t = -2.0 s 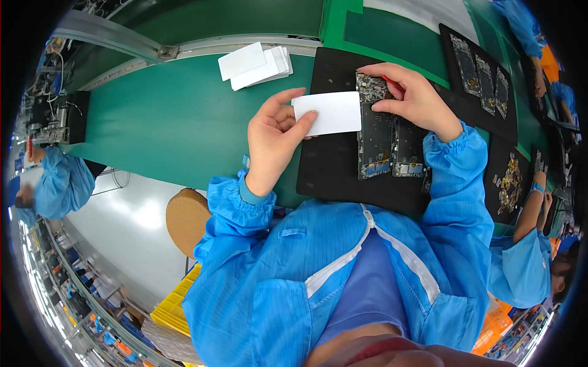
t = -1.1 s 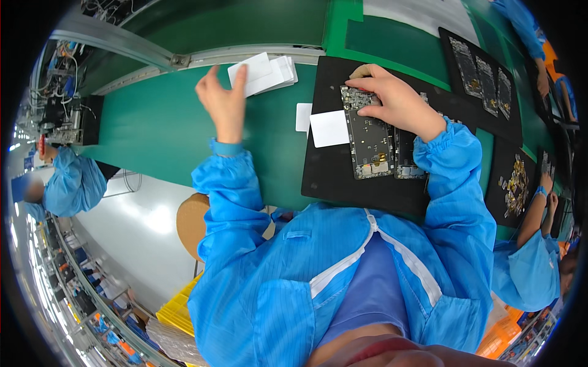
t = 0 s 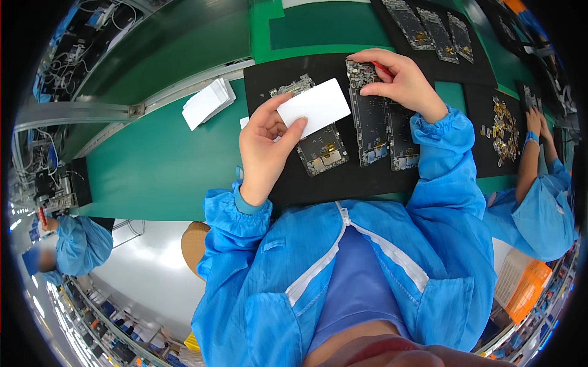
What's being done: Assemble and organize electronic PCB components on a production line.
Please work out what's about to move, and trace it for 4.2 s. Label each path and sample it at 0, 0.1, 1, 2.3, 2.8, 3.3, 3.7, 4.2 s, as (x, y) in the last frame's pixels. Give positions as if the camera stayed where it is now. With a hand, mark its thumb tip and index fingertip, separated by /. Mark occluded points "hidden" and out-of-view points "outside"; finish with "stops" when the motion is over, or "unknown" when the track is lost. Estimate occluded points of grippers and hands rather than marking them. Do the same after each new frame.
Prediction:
black circuit board: (368, 114) (369, 115) (369, 136) stops
black circuit board: (401, 134) (401, 134) (401, 134) (416, 128) (415, 127) (408, 129) (396, 131) (396, 137)
white card: hidden hidden (207, 102) (378, 114) (379, 119) (377, 125) stops
left hand: (303, 122)/(290, 94) (304, 124)/(291, 96) (204, 98)/(175, 108) (371, 115)/(364, 94) (375, 119)/(369, 100) (380, 126)/(378, 109) (391, 68)/(388, 46) (393, 54)/(379, 48)
right hand: (363, 93)/(351, 57) (363, 94)/(351, 58) (360, 84)/(359, 52) (419, 112)/(420, 81) (419, 113)/(420, 81) (412, 116)/(411, 82) (407, 101)/(407, 79) (484, 77)/(491, 86)

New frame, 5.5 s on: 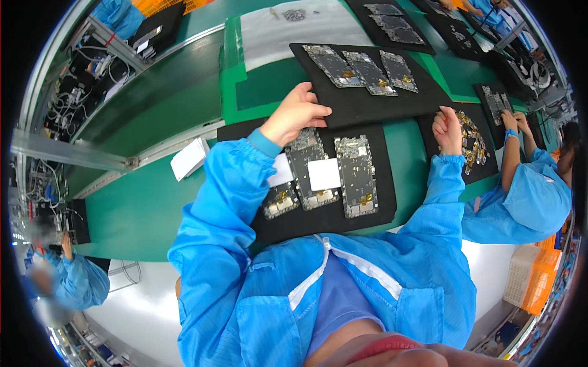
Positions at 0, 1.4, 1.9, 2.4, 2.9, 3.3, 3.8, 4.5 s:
black circuit board: (332, 66) (236, 173) (249, 168) (253, 166) (246, 169) (243, 169) (245, 176) (240, 166)
black circuit board: (369, 73) (287, 179) (287, 179) (287, 179) (287, 179) (287, 179) (287, 179) (293, 171)
black circuit board: (399, 72) (331, 179) stops
white card: hidden (190, 158) (171, 159) (201, 171) (214, 176) (212, 177) (220, 183) (220, 183)
white card: hidden hidden hidden hidden hidden hidden (181, 163) (165, 164)
black foam tray: (369, 84) (302, 171) stops
left hand: (332, 109)/(310, 84) (185, 163)/(175, 160) (170, 169)/(171, 169) (199, 189)/(183, 175) (207, 188)/(193, 168) (207, 189)/(193, 167) (214, 175)/(203, 159) (162, 165)/(157, 163)
right hand: (442, 105)/(447, 114) (269, 170)/(266, 168) (246, 149)/(245, 133) (256, 148)/(241, 126) (253, 151)/(240, 125) (252, 151)/(238, 124) (244, 157)/(233, 136) (298, 150)/(284, 125)

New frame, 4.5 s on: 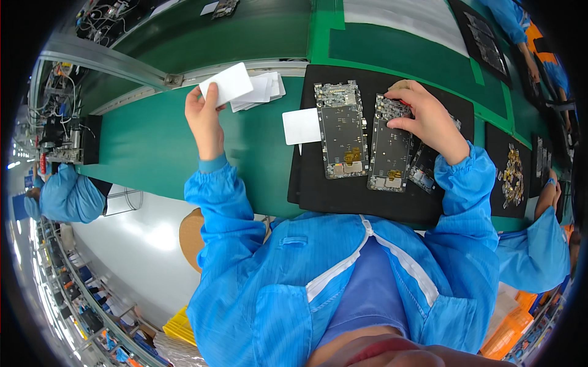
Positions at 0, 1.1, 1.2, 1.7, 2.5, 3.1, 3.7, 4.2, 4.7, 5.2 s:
black circuit board: (342, 130) (342, 130) (342, 130) (342, 130) (342, 130) (342, 130) (342, 130) (342, 130) (342, 130) (320, 120)
black circuit board: (390, 144) (392, 146) (391, 146) (398, 154) (398, 154) (398, 154) (398, 154) (398, 154) (398, 154) (392, 148)
black circuit board: (425, 165) (425, 165) (425, 165) (425, 165) (438, 152) (441, 157) (440, 158) (427, 156) (424, 151) (418, 154)
white card: (226, 84) (360, 138) (359, 136) (362, 123) stops
white card: hidden (245, 91) (245, 91) (244, 89) (378, 152) (407, 139) (404, 138) (393, 138) (397, 128) (389, 128)
black foam tray: (294, 183) (294, 183) (294, 183) (294, 183) (294, 183) (294, 183) (294, 183) (294, 183) (294, 183) (343, 203)
left hand: (220, 86)/(213, 82) (365, 137)/(355, 116) (366, 135)/(355, 112) (243, 89)/(227, 87) (356, 161)/(356, 151) (409, 142)/(398, 111) (412, 144)/(401, 115) (414, 151)/(406, 121) (276, 167)/(264, 144) (302, 178)/(285, 146)
right hand: (393, 124)/(389, 92) (396, 127)/(394, 95) (395, 126)/(394, 95) (405, 119)/(405, 88) (445, 134)/(448, 104) (448, 143)/(457, 110) (449, 147)/(458, 112) (435, 142)/(443, 108) (471, 159)/(477, 150) (439, 196)/(455, 173)

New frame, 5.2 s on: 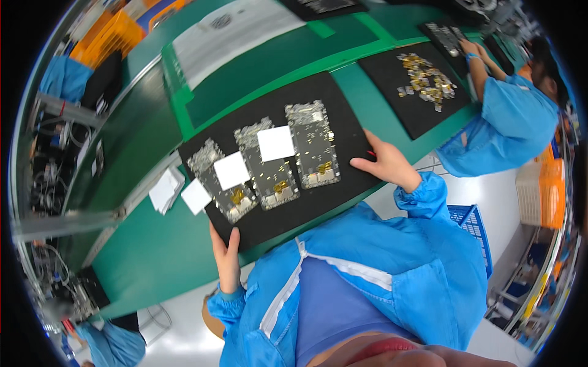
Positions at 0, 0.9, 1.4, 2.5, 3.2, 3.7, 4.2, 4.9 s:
black circuit board: (216, 182) (212, 187) (178, 184) (93, 158) hidden hidden hidden (80, 141)
black circuit board: (266, 165) (263, 168) (232, 163) (105, 145) hidden hidden hidden (91, 132)
black circuit board: (312, 144) (320, 144) (299, 137) (129, 126) (102, 131) stops
white card: (197, 195) (192, 196) (152, 196) (87, 167) hidden hidden hidden (72, 151)
white card: (231, 171) (225, 175) (187, 170) (95, 151) hidden hidden hidden (81, 137)
white card: (276, 143) (285, 140) (258, 126) (111, 131) (92, 136) stops
black foam tray: (271, 229) (300, 221) (273, 227) (137, 165) (144, 125) stops
black foam tray: (276, 167) (275, 165) (247, 154) (122, 138) (120, 128) stops
black foam tray with boards: (323, 5) (323, 5) (323, 5) (323, 5) (323, 5) (323, 5) (318, 0) (356, 16)
left hand: (236, 230)/(213, 214) (235, 228)/(231, 208) (204, 233)/(200, 196) (106, 184)/(108, 181) (158, 237)/(46, 151) (86, 143)/(57, 108) (107, 88)/(111, 74) (196, 171)/(190, 154)
right hand: (355, 161)/(359, 130) (369, 142)/(358, 132) (376, 126)/(369, 111) (147, 118)/(155, 114) (334, 93)/(332, 92) (366, 69)/(363, 68) (362, 14)/(375, 14) (400, 39)/(404, 38)

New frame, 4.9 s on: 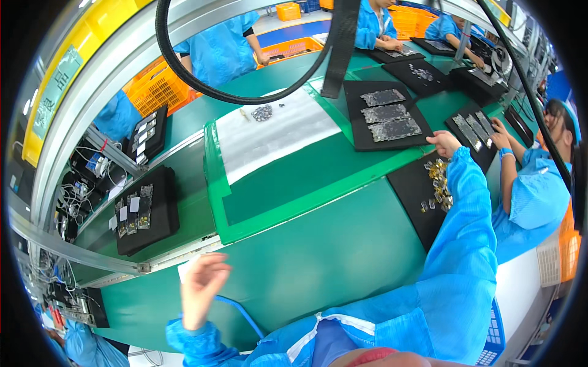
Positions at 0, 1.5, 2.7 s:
black foam tray with boards: (387, 115) (332, 225) (366, 134)
left hand: (226, 275)/(222, 258) (299, 272)/(295, 254) (264, 276)/(265, 265)
right hand: (427, 137)/(431, 134) (365, 265)/(370, 254) (382, 171)/(381, 167)

